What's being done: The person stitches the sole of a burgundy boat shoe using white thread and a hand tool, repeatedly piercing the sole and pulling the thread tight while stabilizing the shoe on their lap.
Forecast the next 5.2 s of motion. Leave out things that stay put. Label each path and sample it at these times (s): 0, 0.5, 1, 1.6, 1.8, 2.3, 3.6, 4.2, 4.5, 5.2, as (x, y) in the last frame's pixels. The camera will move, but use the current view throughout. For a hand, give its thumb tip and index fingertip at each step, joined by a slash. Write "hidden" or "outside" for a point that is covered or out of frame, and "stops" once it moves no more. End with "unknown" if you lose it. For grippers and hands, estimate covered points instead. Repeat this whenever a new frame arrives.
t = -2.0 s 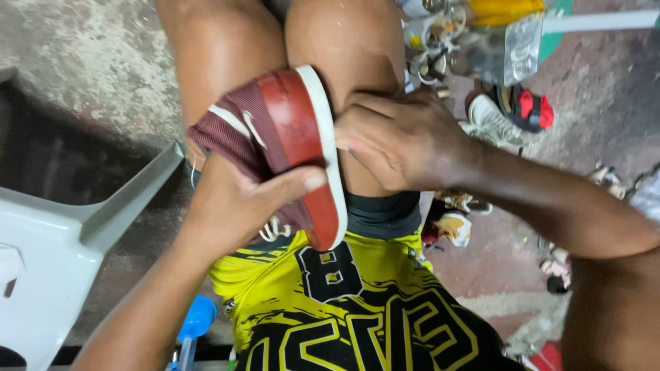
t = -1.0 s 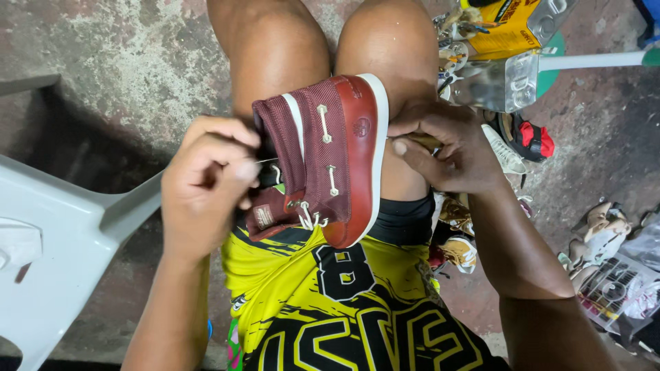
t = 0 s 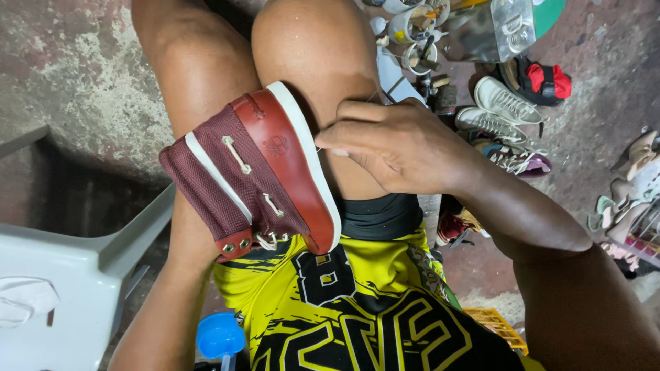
burgundy boat shoe: (256, 175) (244, 175) (245, 175) (234, 125) (234, 125) (234, 125) (234, 125) (245, 164) (252, 174) (239, 177)
wooden-handled stitching awl: hidden hidden (326, 147) (399, 125) (391, 129) (380, 138) (376, 134) (349, 142) (342, 143) (332, 151)
white thread: hidden hidden hidden (334, 129) (333, 129) (346, 127) (336, 127) (325, 139) (326, 142) (157, 216)
left hand: (247, 175)/(237, 142) (238, 167)/(232, 145) (222, 179)/(223, 166) (147, 192)/(135, 179) (345, 166)/(326, 140) (309, 135)/(313, 122) (339, 164)/(306, 41) (233, 210)/(230, 194) (196, 183)/(211, 182) (117, 227)/(105, 269)
right hand: (345, 152)/(323, 139) (320, 163)/(326, 145) (325, 166)/(363, 132) (364, 135)/(412, 124) (357, 139)/(405, 127) (338, 182)/(328, 128) (400, 134)/(394, 95) (311, 177)/(312, 107) (294, 173)/(301, 104) (288, 186)/(298, 117)

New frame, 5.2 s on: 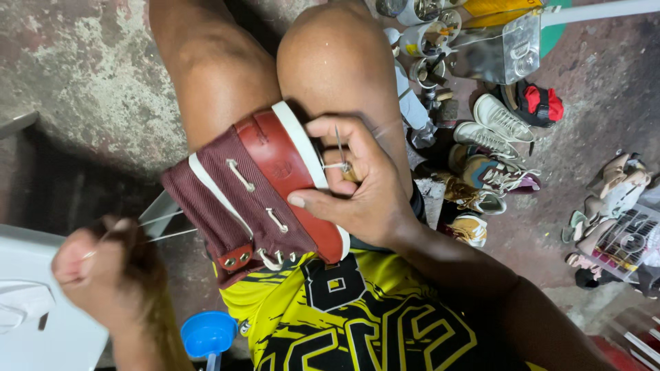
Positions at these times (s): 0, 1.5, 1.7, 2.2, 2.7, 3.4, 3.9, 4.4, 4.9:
burgundy boat shoe: (258, 196) (253, 184) (254, 188) (253, 206) (276, 176) (268, 220) (262, 217) (266, 207) (274, 189)
wooden-handled stitching awl: (345, 167) (416, 131) (432, 133) (362, 118) (381, 141) (308, 238) (295, 233) (294, 224) (322, 195)
white thread: (165, 227) (340, 157) (358, 150) (318, 184) (334, 159) (356, 126) stops
left hand: (118, 232)/(105, 274) (240, 240)/(196, 175) (250, 233)/(192, 167) (243, 230)/(205, 184) (246, 184)/(235, 152) (213, 236)/(217, 161) (222, 226)/(226, 164) (225, 217)/(230, 159) (285, 207)/(268, 157)
right hand: (300, 200)/(312, 130) (392, 139)/(390, 151) (434, 107)/(415, 128) (336, 127)/(346, 147) (396, 120)/(362, 120) (350, 236)/(317, 224) (335, 235)/(299, 226) (339, 228)/(301, 217) (358, 208)/(326, 187)

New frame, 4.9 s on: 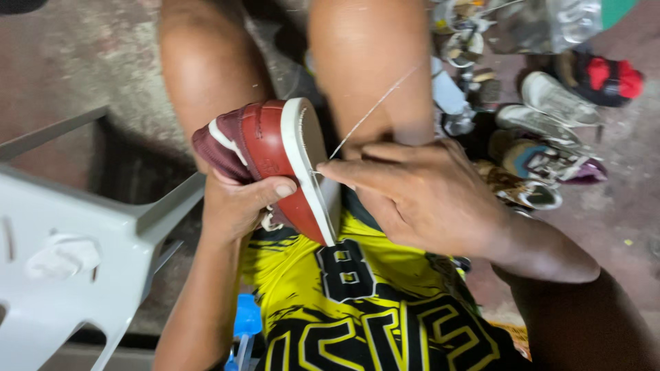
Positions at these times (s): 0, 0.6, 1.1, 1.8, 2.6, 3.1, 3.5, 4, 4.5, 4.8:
burgundy boat shoe: (273, 165) (268, 132) (259, 135) (234, 152) (307, 164) (278, 173) (278, 164) (280, 160) (283, 166) (277, 167)
wooden-handled stitching awl: (322, 173) (321, 139) (334, 139) (353, 137) (402, 119) (394, 132) (390, 132) (385, 132) (380, 132) (457, 110)
white thread: (371, 110) (371, 110) (371, 110) (371, 110) (371, 110) (371, 110) (371, 110) (371, 110) (375, 126) (377, 136)
left hand: (291, 187)/(278, 139) (317, 170)/(308, 150) (313, 166)/(304, 148) (279, 199)/(268, 162) (250, 184)/(251, 180) (259, 161)/(270, 147) (279, 159)/(277, 116) (285, 169)/(283, 126) (282, 185)/(277, 136) (246, 192)/(251, 159)
right hand: (361, 188)/(325, 165) (339, 153)/(331, 131) (340, 139)/(318, 126) (326, 150)/(324, 143) (381, 134)/(378, 123) (366, 143)/(352, 137) (362, 146)/(351, 136) (354, 154)/(362, 134) (365, 153)/(419, 127) (414, 116)/(463, 113)

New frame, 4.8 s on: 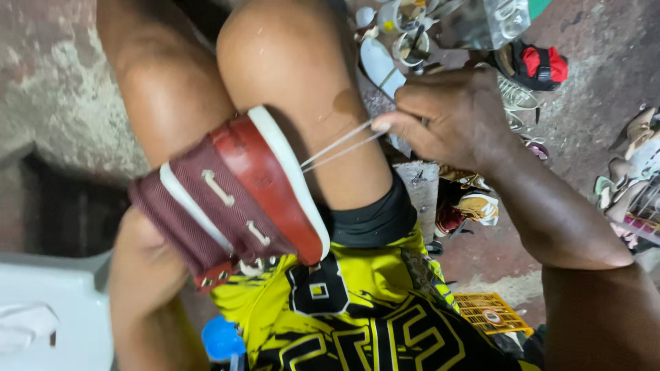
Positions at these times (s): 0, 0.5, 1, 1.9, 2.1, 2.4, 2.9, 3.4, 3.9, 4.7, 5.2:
burgundy boat shoe: (235, 201) (221, 185) (221, 185) (221, 185) (221, 185) (221, 185) (221, 185) (221, 185) (241, 194) (234, 194) (240, 192)
wooden-handled stitching awl: (412, 120) (406, 144) (391, 135) (370, 167) (368, 182) (372, 175) (380, 164) (388, 151) (332, 151) (329, 155) (339, 159)
white thread: (338, 147) (342, 155) (329, 152) (243, 166) (310, 179) (281, 177) (314, 137) (335, 154) (314, 147) (124, 226) (312, 149)
left hand: (206, 229)/(206, 192) (340, 182)/(314, 153) (311, 164)/(301, 153) (248, 175)/(238, 121) (278, 174)/(285, 111) (332, 201)/(295, 114) (340, 208)/(289, 107) (121, 219)/(134, 219) (194, 212)/(208, 208) (44, 239)/(46, 280) (230, 226)/(218, 196)
right hand: (372, 128)/(419, 122) (362, 157)/(415, 144) (353, 143)/(402, 139) (346, 196)/(336, 172) (342, 204)/(343, 201) (301, 173)/(315, 166) (557, 41)/(577, 46) (371, 152)/(338, 120) (285, 192)/(289, 116) (278, 195)/(285, 118) (304, 201)/(315, 84)

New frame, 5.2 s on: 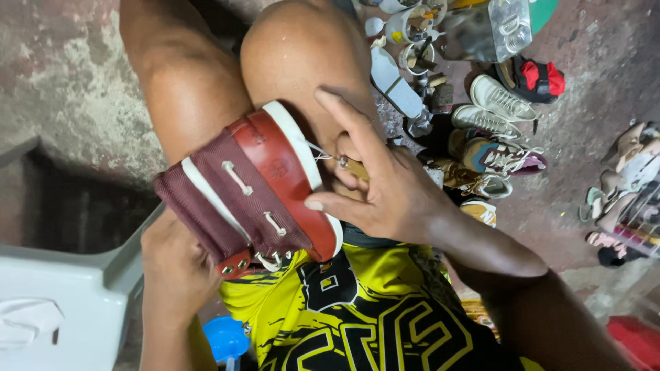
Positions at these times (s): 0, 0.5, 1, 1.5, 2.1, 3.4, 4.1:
burgundy boat shoe: (253, 194) (249, 194) (251, 196) (252, 179) (264, 211) (265, 185) (231, 167)
wooden-handled stitching awl: (349, 164) (325, 157) (362, 100) (331, 92) (340, 202) (308, 169) (281, 154)
white thread: (320, 153) (320, 170) (340, 136) (364, 94) hidden (173, 180) (173, 180)
left hand: (238, 225)/(228, 196) (233, 209)/(214, 190) (256, 231)/(226, 179) (212, 224)/(220, 164) (223, 219)/(208, 158) (294, 193)/(280, 163) (284, 184)/(276, 171)
right hand: (313, 204)/(328, 91) (321, 194)/(320, 145) (358, 113)/(355, 136) (323, 117)/(319, 141) (364, 205)/(345, 188) (349, 181)/(311, 160) (299, 154)/(289, 147)

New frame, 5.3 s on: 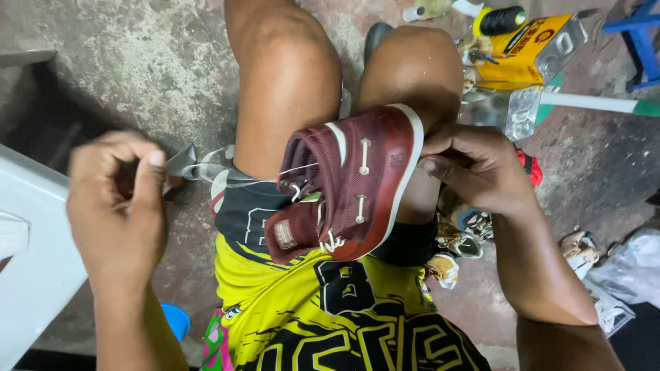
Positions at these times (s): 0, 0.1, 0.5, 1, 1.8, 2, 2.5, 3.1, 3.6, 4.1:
burgundy boat shoe: (351, 185) (352, 179) (352, 176) (349, 172) (332, 170) (331, 170) (328, 164) (327, 171) (316, 172) (316, 172)
wooden-handled stitching awl: (454, 157) (451, 155) (457, 153) (455, 160) hidden hidden hidden (407, 150) (458, 168) hidden
white thread: (232, 175) (282, 168) (313, 170) (258, 126) hidden hidden hidden (390, 153) (386, 155) (399, 147)
left hand: (155, 151)/(147, 155) (165, 151)/(169, 147) (304, 176)/(299, 168) (316, 151)/(320, 147) (321, 161)/(323, 130) (324, 160)/(328, 131) (322, 170)/(326, 141) (318, 177)/(323, 135) (248, 153)/(249, 138) (426, 153)/(439, 145)
right hand: (428, 160)/(421, 152) (427, 160)/(423, 151) (430, 157)/(424, 151) (425, 162)/(419, 155) (421, 166)/(415, 157) (418, 168)/(413, 156) (412, 179)/(422, 158) (391, 180)/(438, 160) (430, 164)/(468, 170) (407, 203)/(419, 188)

